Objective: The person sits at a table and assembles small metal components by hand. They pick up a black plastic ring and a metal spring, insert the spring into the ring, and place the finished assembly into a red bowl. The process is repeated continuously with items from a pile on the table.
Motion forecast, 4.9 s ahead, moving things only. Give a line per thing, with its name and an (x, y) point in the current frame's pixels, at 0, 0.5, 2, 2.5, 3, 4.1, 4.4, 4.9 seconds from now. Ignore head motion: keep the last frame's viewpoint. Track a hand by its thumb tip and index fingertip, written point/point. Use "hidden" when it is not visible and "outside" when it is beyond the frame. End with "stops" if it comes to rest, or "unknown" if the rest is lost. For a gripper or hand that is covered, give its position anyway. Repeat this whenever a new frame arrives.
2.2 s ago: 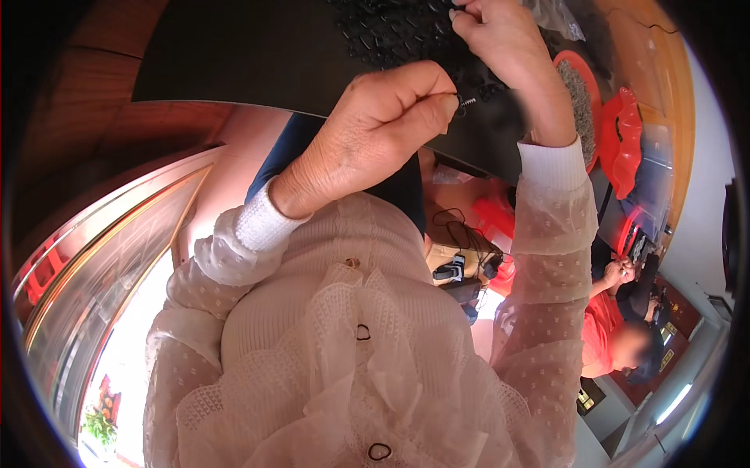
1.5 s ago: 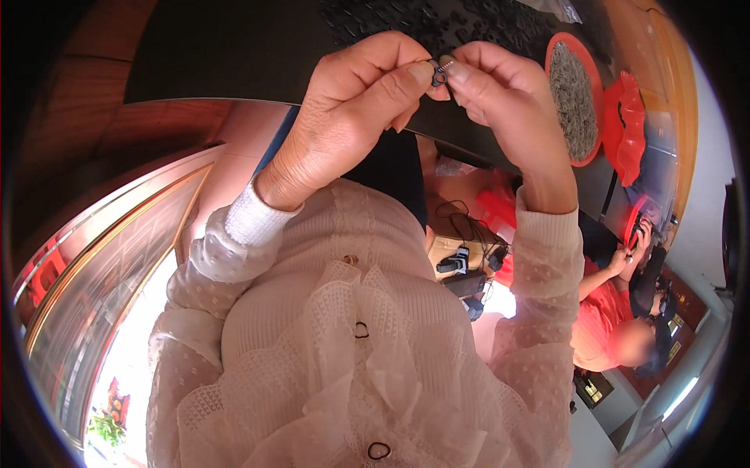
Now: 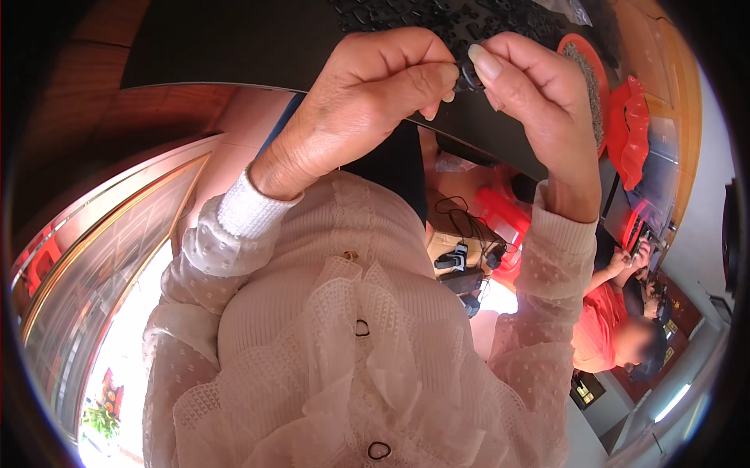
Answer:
black plastic oval shell: (470, 75) (474, 72) (469, 76) (466, 86) hidden (452, 103) (462, 111) hidden
black plastic ring insert: (458, 83) (465, 83) (466, 72) hidden hidden hidden (459, 106) hidden
left hand: (454, 71)/(454, 91) (458, 70)/(459, 88) (447, 50)/(458, 75) (454, 71)/(454, 93) (428, 115)/(442, 110) (429, 117)/(442, 107) (453, 93)/(445, 116) (464, 98)/(438, 129)
right hand: (475, 56)/(486, 86) (482, 58)/(477, 70) (445, 90)/(477, 75) (446, 101)/(489, 92) (431, 126)/(479, 117) (436, 116)/(471, 110) (487, 95)/(473, 119) (661, 138)/(655, 139)

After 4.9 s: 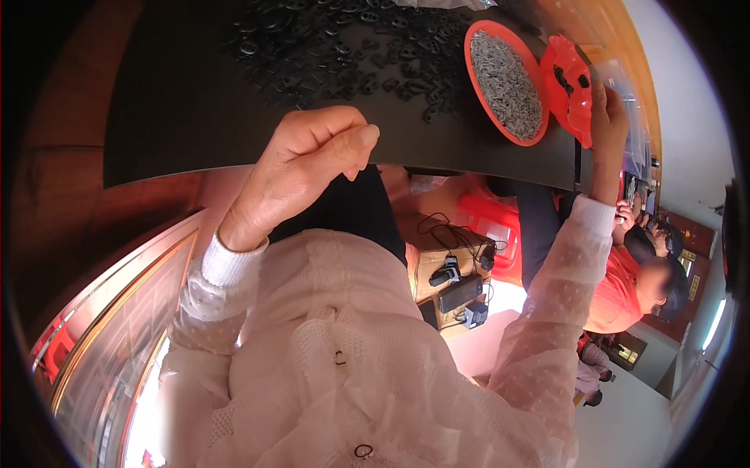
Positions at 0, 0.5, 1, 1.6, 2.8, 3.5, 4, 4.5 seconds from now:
left hand: (371, 130)/(360, 164) (372, 137)/(354, 166) (378, 148)/(358, 164) (367, 122)/(363, 137) (352, 127)/(366, 129) (357, 117)/(369, 132) unknown
right hand: (597, 82)/(593, 86) (410, 27)/(405, 19) (385, 53)/(384, 46) (390, 75)/(398, 69) (360, 110)/(373, 104) (502, 84)/(507, 80) (499, 75)/(502, 77) (507, 69)/(517, 82)

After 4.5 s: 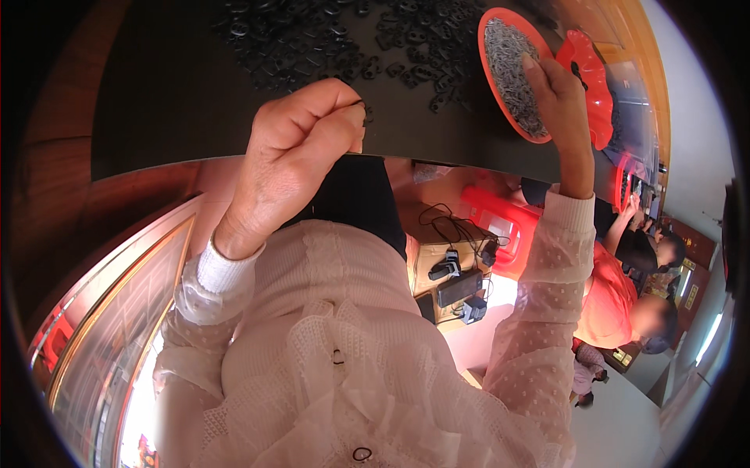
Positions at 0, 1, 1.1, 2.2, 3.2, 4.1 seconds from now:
right hand: (526, 61)/(536, 76) (533, 75)/(539, 79) (534, 76)/(541, 82) (527, 72)/(527, 72) (370, 101)/(376, 107) (374, 88)/(372, 93)

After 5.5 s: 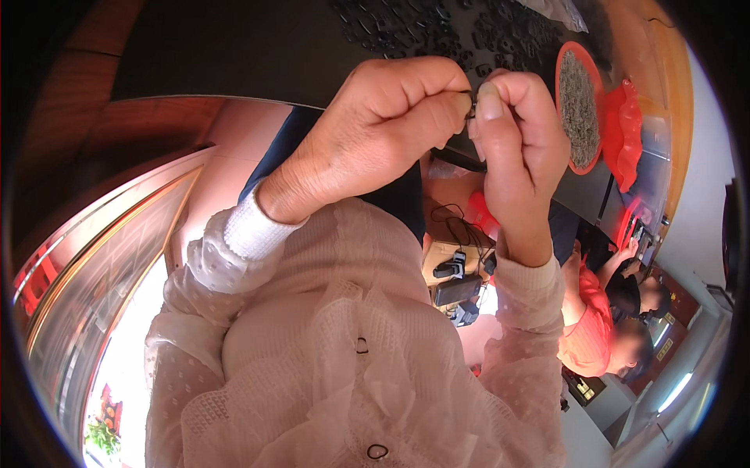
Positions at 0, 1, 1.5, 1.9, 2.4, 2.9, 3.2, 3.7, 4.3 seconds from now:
black plastic ring insert: (471, 105) (472, 107) (473, 104) (471, 105) (473, 104) (473, 94) (473, 88) hidden hidden
black plastic oval shell: hidden outside (496, 59) (496, 93) (481, 95) (477, 84) (477, 86) (469, 111) (474, 126)
left hand: (458, 104)/(462, 125) (463, 105)/(462, 125) (462, 95)/(463, 120) (461, 95)/(464, 118) (466, 98)/(467, 116) (467, 87)/(469, 110) (450, 89)/(459, 100) (464, 86)/(461, 116) (466, 113)/(447, 133)
right hand: (481, 96)/(484, 101) (462, 0)/(475, 7) (503, 43)/(502, 75) (502, 71)/(503, 108) (483, 81)/(488, 105) (476, 72)/(484, 82) (450, 106)/(480, 74) (449, 126)/(479, 94) (439, 149)/(489, 121)

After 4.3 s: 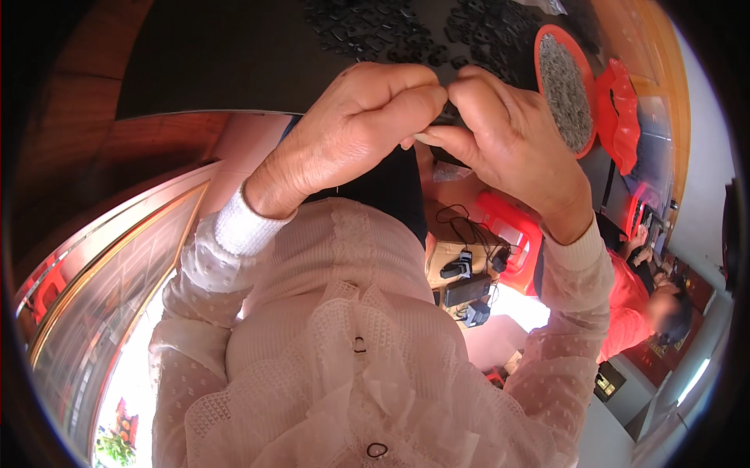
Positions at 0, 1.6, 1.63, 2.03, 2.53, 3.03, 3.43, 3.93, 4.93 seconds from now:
left hand: (435, 100)/(420, 122) (391, 134)/(430, 104) (390, 137)/(430, 105) (385, 138)/(428, 105) (387, 121)/(418, 108) (398, 124)/(414, 116) (390, 135)/(418, 111) (402, 134)/(422, 112) (431, 95)/(431, 111)
right hand: (418, 140)/(463, 107) (409, 135)/(453, 106) (409, 136)/(453, 108) (406, 141)/(456, 116) (398, 140)/(454, 118) (402, 134)/(456, 127) (413, 160)/(453, 111) (416, 139)/(450, 116) (450, 121)/(444, 127)

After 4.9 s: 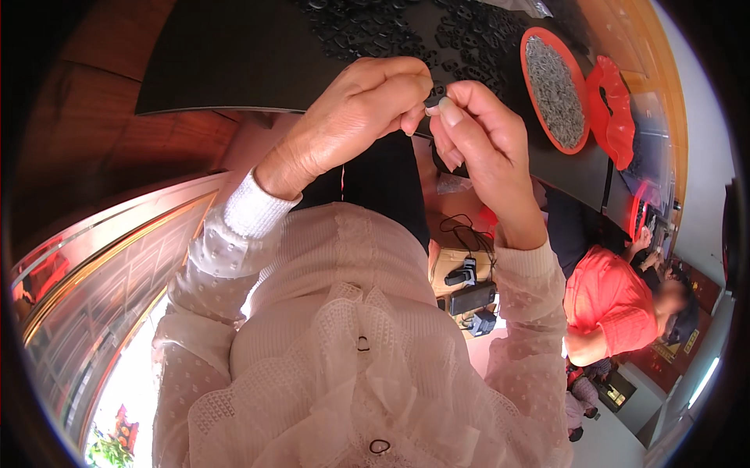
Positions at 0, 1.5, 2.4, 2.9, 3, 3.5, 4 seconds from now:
left hand: (422, 85)/(425, 103) (435, 88)/(428, 87) (414, 96)/(431, 75) (434, 85)/(424, 108) (433, 92)/(426, 112) (424, 89)/(423, 106) (433, 84)/(433, 100)
right hand: (443, 111)/(438, 118) (451, 78)/(443, 104) (441, 85)/(437, 110) (442, 92)/(456, 116) (441, 92)/(453, 115) (421, 122)/(447, 101) (454, 93)/(458, 94)

